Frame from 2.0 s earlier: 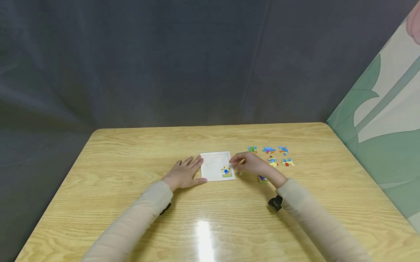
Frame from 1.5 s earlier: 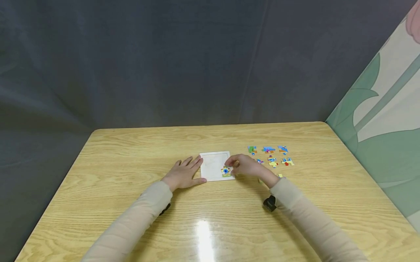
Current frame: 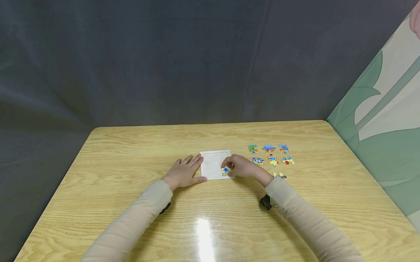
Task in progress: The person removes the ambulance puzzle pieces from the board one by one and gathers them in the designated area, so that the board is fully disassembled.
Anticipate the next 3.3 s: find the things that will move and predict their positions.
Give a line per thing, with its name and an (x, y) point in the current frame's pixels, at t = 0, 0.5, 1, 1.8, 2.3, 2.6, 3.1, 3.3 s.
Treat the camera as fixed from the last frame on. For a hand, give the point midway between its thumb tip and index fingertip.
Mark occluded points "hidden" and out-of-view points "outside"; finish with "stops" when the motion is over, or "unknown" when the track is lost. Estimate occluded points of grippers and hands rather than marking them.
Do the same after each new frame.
yellow puzzle corner piece with blue wheel: (226, 171) (226, 171) (226, 170) (227, 168) (242, 163) (256, 161) (276, 163) hidden
right hand: (231, 173) (230, 172) (231, 170) (234, 166) (250, 160) (262, 157) (282, 158) unknown

